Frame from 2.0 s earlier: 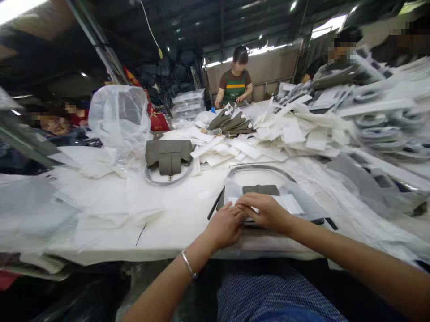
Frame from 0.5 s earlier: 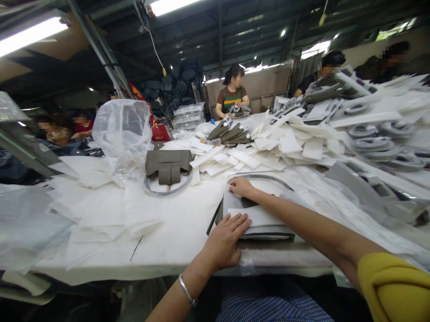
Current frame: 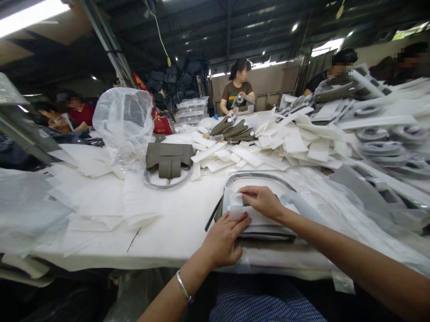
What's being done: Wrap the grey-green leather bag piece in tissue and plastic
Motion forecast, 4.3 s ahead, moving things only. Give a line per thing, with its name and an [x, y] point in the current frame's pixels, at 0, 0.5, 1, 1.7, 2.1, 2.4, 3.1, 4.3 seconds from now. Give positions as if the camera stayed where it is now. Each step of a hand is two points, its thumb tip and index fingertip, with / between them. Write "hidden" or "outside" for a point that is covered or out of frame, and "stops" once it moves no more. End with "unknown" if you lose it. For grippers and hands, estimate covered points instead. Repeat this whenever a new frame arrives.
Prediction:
strip of clear tape: [243, 264] [243, 264] [243, 264] [243, 264] [243, 264] [243, 264] [243, 264] [255, 279]
left hand: [237, 247]/[251, 221] [247, 237]/[249, 220] [236, 229]/[245, 218] [228, 230]/[246, 217] [233, 226]/[246, 217] [236, 227]/[247, 219] [230, 231]/[244, 214] [240, 237]/[248, 223]
right hand: [241, 195]/[237, 195] [244, 227]/[237, 224] [249, 246]/[242, 247] [249, 263]/[237, 264] [256, 295]/[243, 290] [253, 254]/[246, 243] [248, 248]/[244, 247] [256, 274]/[243, 275]

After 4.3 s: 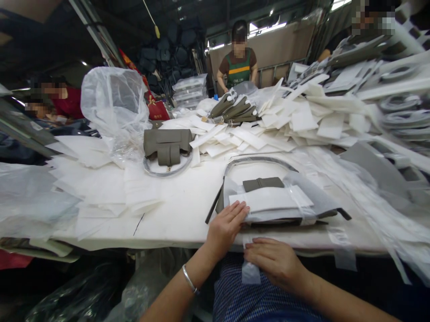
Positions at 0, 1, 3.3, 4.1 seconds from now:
strip of clear tape: [250, 264] [242, 213] hidden hidden
left hand: [240, 219]/[248, 206] [239, 221]/[243, 214] [239, 220]/[249, 208] [237, 222]/[247, 209]
right hand: [255, 254]/[242, 255] [245, 205]/[246, 204] unknown

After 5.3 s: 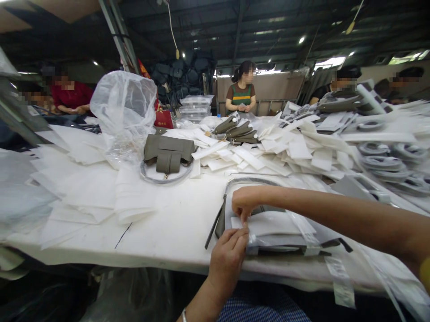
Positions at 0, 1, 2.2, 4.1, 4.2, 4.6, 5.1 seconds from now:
grey-green handbag wrapped in tissue: [271, 224] [264, 224] [252, 226] hidden [271, 197] stops
coiled strap in tissue: hidden hidden hidden [407, 157] [381, 173] [339, 186] [305, 179]
left hand: [242, 243]/[252, 236] [236, 248]/[251, 237] [224, 212]/[219, 209] unknown
right hand: [242, 223]/[243, 218] [236, 207]/[239, 208] [310, 216]/[307, 203] outside/[418, 165] [421, 166]/[403, 179] [361, 206]/[331, 200] [311, 181]/[290, 182]

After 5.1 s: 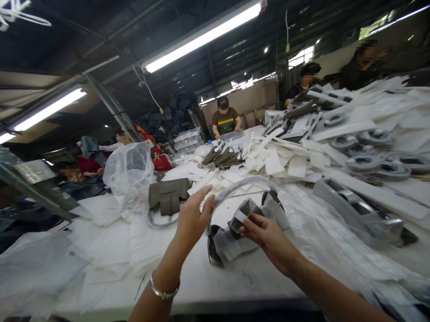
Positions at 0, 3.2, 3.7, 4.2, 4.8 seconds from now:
grey-green handbag wrapped in tissue: [243, 228] hidden [237, 220] [235, 222] [236, 223]
coiled strap in tissue: [245, 216] hidden [225, 205] [224, 205] [231, 210]
small cardboard strip: hidden outside [288, 233] [285, 227] [236, 210]
right hand: [244, 220]/[238, 219] outside [306, 240]/[298, 236] [292, 233]/[290, 234] [238, 214]/[236, 223]

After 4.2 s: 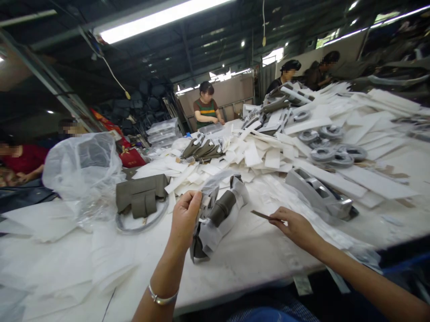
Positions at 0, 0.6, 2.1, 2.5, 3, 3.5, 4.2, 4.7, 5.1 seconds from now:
grey-green handbag wrapped in tissue: [217, 217] [219, 220] [215, 219] [221, 213] [224, 209] [223, 207] [227, 204] stops
coiled strap in tissue: [206, 202] [213, 206] [213, 211] [217, 213] stops
small cardboard strip: [263, 216] [219, 206] [206, 203] [211, 209] [206, 215] [204, 215] [210, 205] stops
left hand: [199, 192]/[201, 201] [207, 196]/[207, 208] [205, 202]/[206, 205] [207, 204]/[205, 197] [212, 210]/[207, 201] [207, 208]/[204, 205] [210, 210]/[213, 205] [205, 208]/[208, 203] [210, 214]/[213, 208]
right hand: [269, 220]/[268, 221] [221, 210]/[219, 220] [224, 197]/[212, 207] [215, 208]/[214, 207] [215, 202]/[215, 211] [211, 208]/[211, 213] [216, 206]/[216, 214] [217, 208]/[210, 213] [216, 208]/[215, 218]

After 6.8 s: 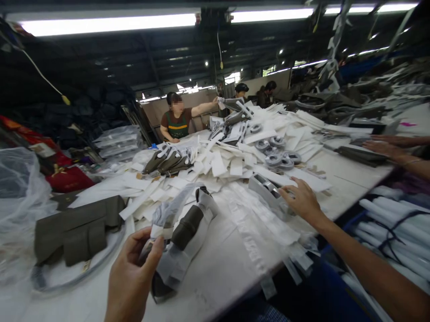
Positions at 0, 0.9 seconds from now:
right hand: [279, 190]/[279, 190] [299, 211]/[301, 215]

